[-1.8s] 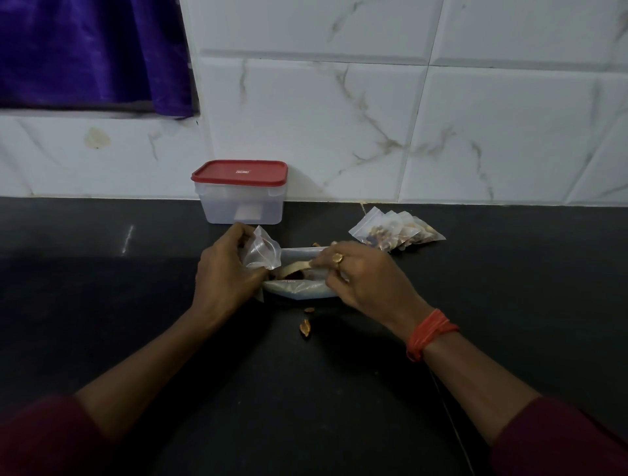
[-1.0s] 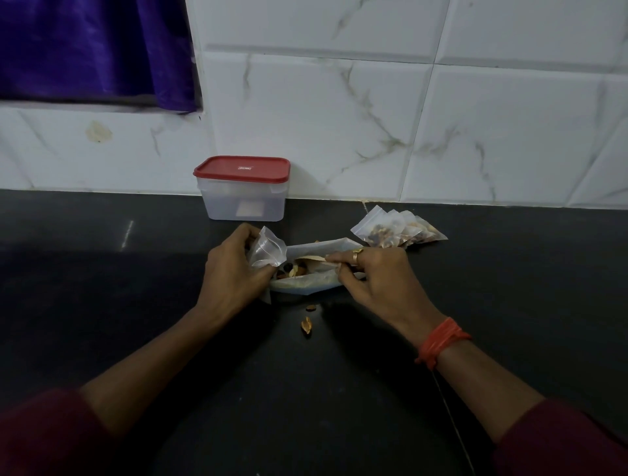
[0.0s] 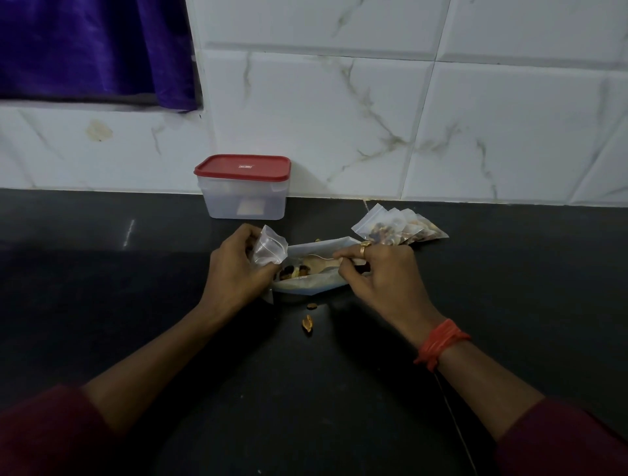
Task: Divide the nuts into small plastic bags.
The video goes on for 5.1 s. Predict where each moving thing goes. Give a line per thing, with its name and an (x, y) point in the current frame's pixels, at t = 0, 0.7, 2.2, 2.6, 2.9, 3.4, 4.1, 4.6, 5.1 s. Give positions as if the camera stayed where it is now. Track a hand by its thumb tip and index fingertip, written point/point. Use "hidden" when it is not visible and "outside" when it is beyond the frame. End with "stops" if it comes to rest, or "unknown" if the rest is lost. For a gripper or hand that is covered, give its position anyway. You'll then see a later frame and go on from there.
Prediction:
small wooden spoon: (327, 263) (307, 282) (308, 233) (308, 257) (297, 266) (312, 274) (302, 289) (313, 282) (311, 273)
small clear zip bag: (269, 251) (268, 252) (265, 254) (265, 255) (259, 252) (265, 255) (249, 244) stops
left hand: (283, 261)/(270, 237) (284, 257)/(271, 238) (293, 261)/(281, 242) (283, 265)/(276, 242) (276, 257)/(269, 239) (281, 261)/(278, 243) (278, 245)/(264, 234) (268, 248)/(256, 228) (272, 244)/(260, 230)
right hand: (342, 257)/(333, 249) (332, 276)/(323, 280) (337, 239)/(329, 225) (329, 263)/(316, 249) (326, 262)/(308, 256) (328, 269)/(315, 262) (313, 286)/(299, 280) (330, 273)/(311, 276) (334, 264)/(319, 268)

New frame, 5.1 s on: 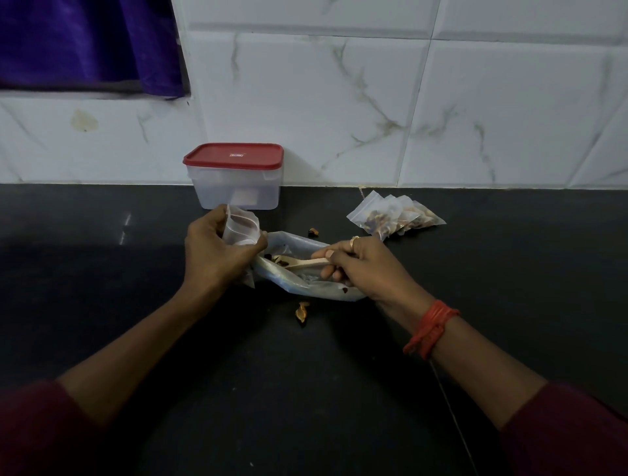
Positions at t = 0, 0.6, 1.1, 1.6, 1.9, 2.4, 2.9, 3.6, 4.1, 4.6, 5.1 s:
small wooden spoon: (304, 263) (316, 230) (279, 228) (325, 252) (325, 261) (311, 268) (301, 267) (303, 255) (314, 226) (290, 231) (303, 263)
small clear zip bag: (241, 233) (250, 239) (255, 243) (248, 235) (256, 243) (254, 241) (239, 234) (234, 232) (255, 243) (256, 244) (253, 238)
left hand: (263, 234)/(251, 220) (278, 242)/(264, 225) (284, 246)/(270, 226) (278, 240)/(264, 226) (279, 249)/(268, 231) (279, 241)/(269, 230) (270, 231)/(260, 225) (269, 229)/(260, 223) (280, 243)/(270, 231) (282, 245)/(272, 235) (274, 241)/(266, 239)
right hand: (328, 253)/(312, 257) (351, 221)/(332, 221) (310, 237)/(300, 216) (339, 240)/(329, 239) (338, 241)/(334, 246) (323, 248)/(316, 251) (311, 251)/(305, 255) (324, 250)/(312, 252) (333, 227)/(324, 219) (309, 243)/(298, 204) (316, 256)/(309, 253)

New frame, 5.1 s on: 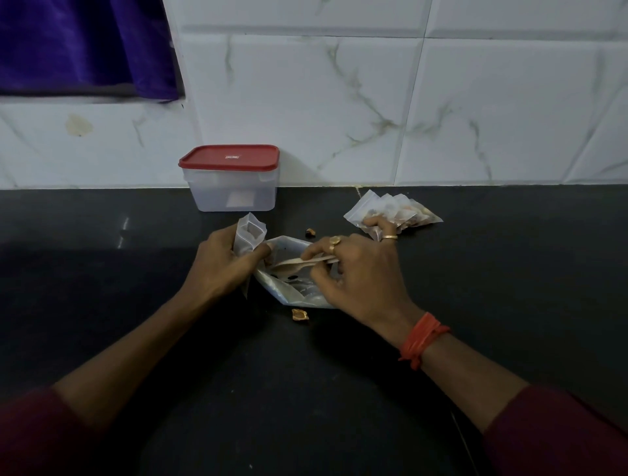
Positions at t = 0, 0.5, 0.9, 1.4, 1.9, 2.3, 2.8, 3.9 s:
small wooden spoon: (299, 264) (288, 251) (292, 250) (290, 250) (307, 257) (309, 262) (297, 269) (305, 248)
right hand: (312, 256)/(305, 253) (309, 255)/(296, 246) (313, 252)/(300, 241) (312, 256)/(298, 244) (318, 251)/(312, 249) (316, 251)/(318, 263) (307, 253)/(294, 253) (330, 240)/(312, 241)

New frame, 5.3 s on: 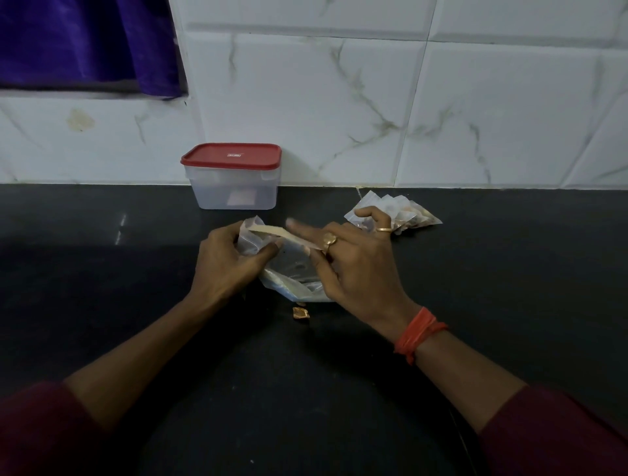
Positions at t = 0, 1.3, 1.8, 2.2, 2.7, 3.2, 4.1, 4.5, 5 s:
small wooden spoon: (289, 236) (321, 271) stops
small clear zip bag: (253, 240) (293, 251) (327, 281) (327, 268) (324, 276) (322, 276) (311, 265) (312, 252) (318, 222)
large blue-rimmed plastic bag: (303, 271) (323, 273) stops
left hand: (277, 243)/(271, 233) (314, 252)/(283, 213) (282, 230)/(289, 237) (308, 244)/(309, 238) (309, 247)/(309, 242) (308, 250)/(311, 242) (298, 235)/(298, 232) (288, 227)/(291, 224) (310, 247)/(299, 211)
right hand: (308, 238)/(293, 211) (329, 237)/(322, 233) (332, 255)/(339, 251) (328, 243)/(331, 221) (324, 251)/(324, 242) (325, 253)/(321, 246) (325, 242)/(332, 245) (337, 223)/(335, 239) (311, 262)/(317, 233)

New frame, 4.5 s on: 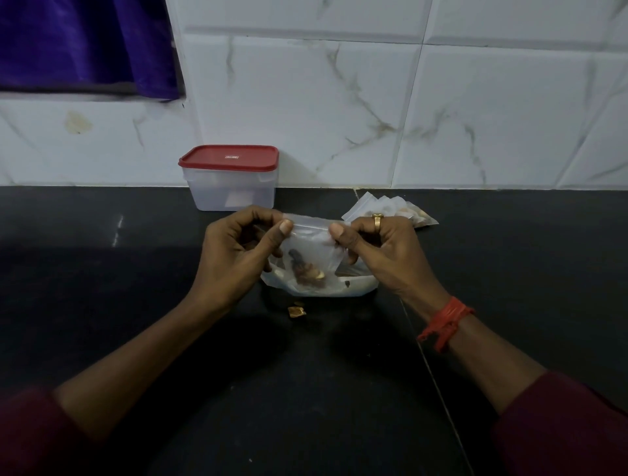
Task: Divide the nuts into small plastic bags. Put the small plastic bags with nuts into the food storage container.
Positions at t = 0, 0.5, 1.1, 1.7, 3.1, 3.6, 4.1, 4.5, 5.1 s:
small wooden spoon: (318, 271) (318, 271) (318, 271) (318, 271) (305, 259) (311, 189) (289, 202) stops
small clear zip bag: (309, 252) (315, 223) (346, 194) (355, 216) (345, 211) stops
large blue-rimmed plastic bag: (320, 275) (320, 275) (320, 275) (317, 265) (302, 256) (295, 249) (289, 250) (293, 249) (297, 241)
left hand: (286, 228)/(288, 225) (307, 247)/(296, 212) (281, 220)/(274, 198) (270, 236)/(261, 226) (266, 239)/(259, 244) (256, 234)/(249, 235) (258, 241)/(252, 239) (256, 238)/(247, 236) (243, 226)/(252, 237)
right hand: (334, 224)/(332, 240) (309, 262)/(315, 234) (339, 216)/(359, 196) (360, 215)/(370, 207) (322, 245)/(322, 244) (325, 199)/(325, 205) (288, 207)/(301, 206) (301, 190)/(305, 189) (359, 222)/(356, 247)

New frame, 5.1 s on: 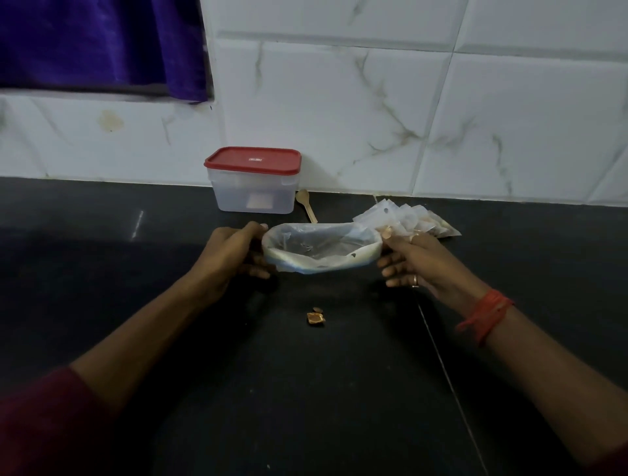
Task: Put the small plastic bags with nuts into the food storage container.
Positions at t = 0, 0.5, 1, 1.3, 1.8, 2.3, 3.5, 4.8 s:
large blue-rimmed plastic bag: (322, 247) (325, 253) (318, 261) (320, 257) (322, 267) (326, 265) (333, 272) (320, 264)
large orange-brown nut piece: (316, 318) (316, 318) (316, 318) (316, 318) (316, 318) (317, 314) (322, 271) (322, 271)
dark brown nut piece: (328, 237) (328, 237) (328, 237) (328, 237) (328, 237) (328, 237) (327, 232) (308, 274)
left hand: (265, 229)/(274, 240) (282, 246)/(287, 246) (268, 244)/(264, 238) (267, 249)/(259, 240) (272, 250)/(267, 242) (277, 249)/(270, 241) (286, 254)/(274, 253) (273, 239)/(269, 242)
right hand: (381, 230)/(376, 255) (375, 242)/(372, 252) (375, 254)/(383, 251) (368, 240)/(381, 234) (324, 300)/(317, 292) (315, 316)/(308, 309) (328, 229)/(324, 228) (366, 252)/(364, 254)

